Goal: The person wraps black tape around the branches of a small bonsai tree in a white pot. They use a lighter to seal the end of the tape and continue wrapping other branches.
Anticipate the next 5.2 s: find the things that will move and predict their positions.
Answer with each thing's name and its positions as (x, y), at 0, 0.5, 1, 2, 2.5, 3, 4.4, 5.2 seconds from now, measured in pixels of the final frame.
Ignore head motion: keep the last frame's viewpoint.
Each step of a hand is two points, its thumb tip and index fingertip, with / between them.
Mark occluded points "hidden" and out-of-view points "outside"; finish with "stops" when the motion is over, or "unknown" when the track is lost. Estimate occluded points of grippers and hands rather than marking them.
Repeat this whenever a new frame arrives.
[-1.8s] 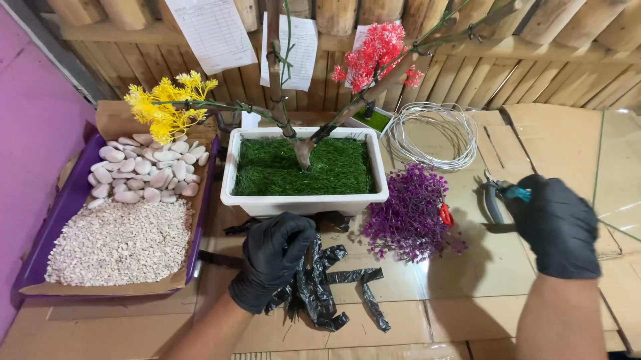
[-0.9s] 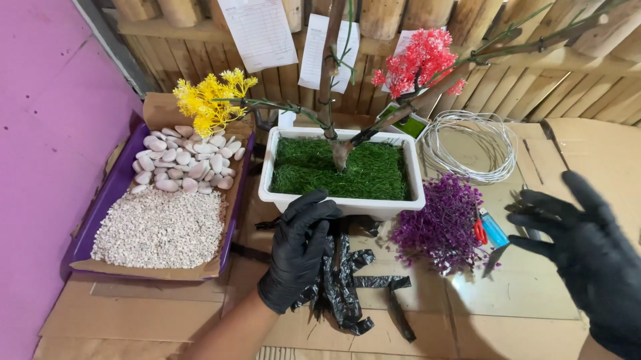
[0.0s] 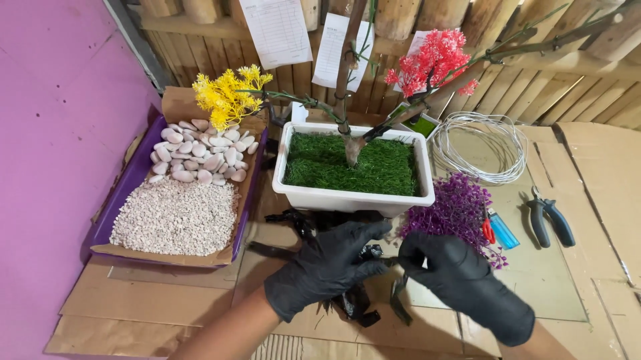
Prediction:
black plastic tape strip: (393, 263) (444, 192) (386, 229) (413, 273) (387, 205) (396, 222) (406, 236) (393, 194)
left hand: (385, 263)/(391, 230) (347, 197)/(353, 190) (395, 191)/(395, 198) (420, 234)/(422, 229) (341, 180)/(344, 176) (376, 194)/(377, 157) (379, 191)/(385, 192) (338, 118)/(346, 123)
right hand: (404, 264)/(402, 261) (517, 205)/(509, 188) unknown

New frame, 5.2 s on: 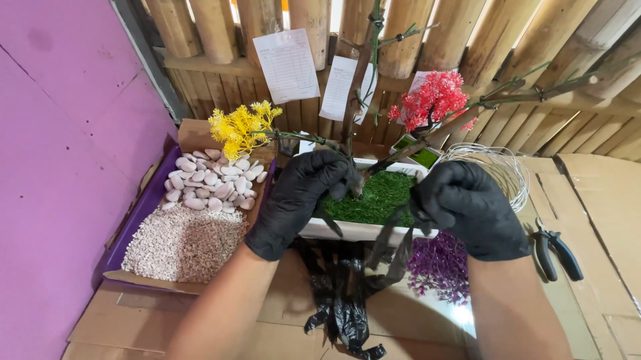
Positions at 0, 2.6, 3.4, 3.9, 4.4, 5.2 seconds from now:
black plastic tape strip: (396, 235) (443, 227) (527, 236) (355, 254) (389, 255) (392, 241)
left hand: (343, 162)/(351, 166) (452, 245)/(452, 236) (335, 237)/(336, 237) (353, 243)/(356, 244) (380, 239)/(383, 237) (407, 173)/(405, 163)
right hand: (440, 199)/(433, 205) (500, 184)/(424, 154) (625, 162)/(548, 148) (400, 283)/(380, 264) (401, 271)/(395, 266) (410, 262)/(411, 249)

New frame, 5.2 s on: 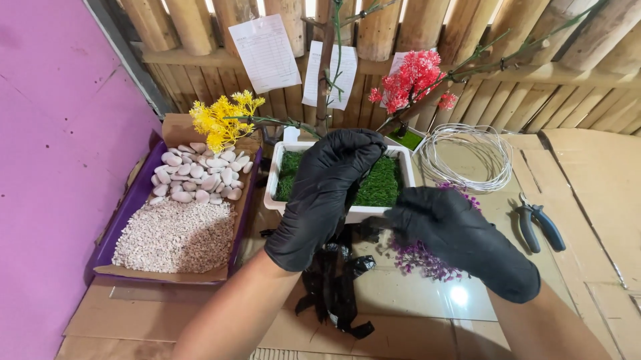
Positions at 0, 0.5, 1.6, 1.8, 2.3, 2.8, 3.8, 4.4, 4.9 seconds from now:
black plastic tape strip: (366, 220) (362, 237) (361, 216) (382, 220) (480, 210) (387, 264) (399, 182) (400, 171) (407, 165)
black plastic tape strip: hidden hidden hidden hidden (359, 235) (348, 239) (347, 257) stops
left hand: (375, 153)/(374, 143) (367, 151)/(363, 140) (366, 222)/(364, 214) (387, 219)/(385, 213) (358, 175)/(359, 162) (354, 184)/(363, 170) (349, 268)/(366, 228) (379, 150)/(383, 119) (345, 144)/(345, 124)
right hand: (385, 241)/(387, 228) (395, 259)/(379, 217) (440, 203)/(430, 183) (381, 252)/(373, 219) (448, 246)/(490, 201) (368, 211)/(364, 199) (403, 184)/(396, 181) (395, 162)/(385, 165) (408, 150)/(397, 144)

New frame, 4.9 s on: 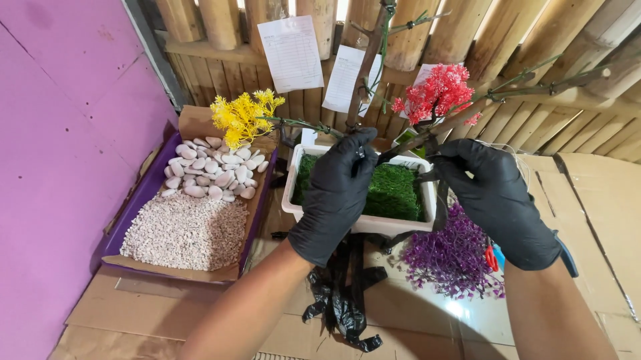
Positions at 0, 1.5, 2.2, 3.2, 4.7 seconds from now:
black plastic tape strip: (437, 180) (409, 149) (407, 153) (408, 156) (416, 156)
left hand: (375, 153)/(376, 133) (408, 155)/(402, 150) (414, 159)/(402, 144) (426, 156)/(412, 135) (397, 148)/(395, 133)
right hand: (438, 164)/(427, 158) (420, 158)/(423, 152) (418, 165)/(417, 159) (416, 167)/(413, 162) (415, 145)/(417, 138)

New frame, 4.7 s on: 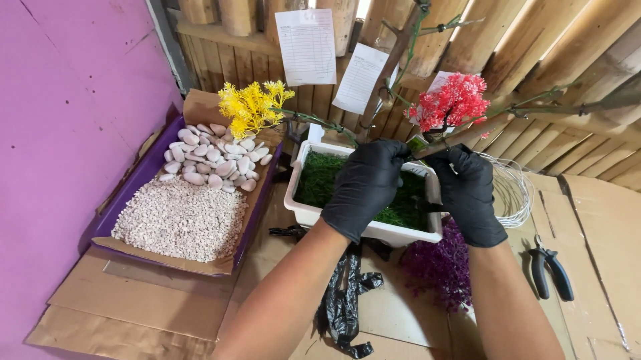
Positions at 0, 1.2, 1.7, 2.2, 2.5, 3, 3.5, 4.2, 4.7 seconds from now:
black plastic tape strip: (426, 165) (412, 172) (416, 171) (410, 149) (409, 152) (407, 152) (402, 152) (401, 145) (404, 155)
left hand: (407, 155)/(406, 140) (424, 172)/(416, 146) (426, 166)/(412, 140) (422, 165)/(414, 143) (417, 166)/(409, 142) (404, 148)/(405, 148) (410, 144)/(409, 145) (406, 142)/(408, 144) (401, 151)/(406, 150)
right hand: (426, 154)/(429, 147) (416, 184)/(418, 178) (412, 153)/(415, 144) (410, 135)/(407, 125) (404, 139)/(403, 127) (397, 138)/(397, 131) (399, 137)/(397, 124) (386, 122)/(384, 110) (439, 171)/(430, 151)

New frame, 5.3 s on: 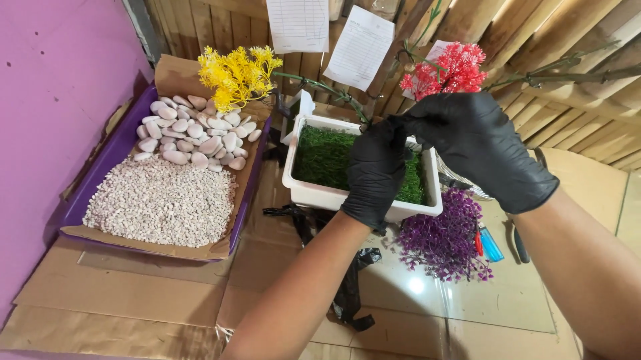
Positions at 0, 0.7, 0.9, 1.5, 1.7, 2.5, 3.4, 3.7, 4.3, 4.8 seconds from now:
black plastic tape strip: (411, 140) (421, 139) (425, 130) (434, 132) (429, 138) (427, 133) (421, 117) (421, 117) (425, 109) (434, 118)
left hand: (403, 135)/(411, 126) (408, 132)/(416, 124) (409, 132)/(417, 122) (410, 132)/(418, 123) (411, 129)/(418, 121) (417, 128)/(420, 116) (416, 136)/(426, 125) (421, 117)/(431, 117) (432, 109)/(433, 119) (427, 117)/(430, 115)
right hand: (408, 130)/(407, 126) (430, 152)/(427, 146) (431, 149)/(430, 134) (450, 143)/(446, 136) (436, 152)/(437, 147) (436, 131)/(439, 124) (429, 110)/(429, 101) (427, 114)/(427, 98) (440, 97)/(426, 89) (481, 166)/(470, 156)

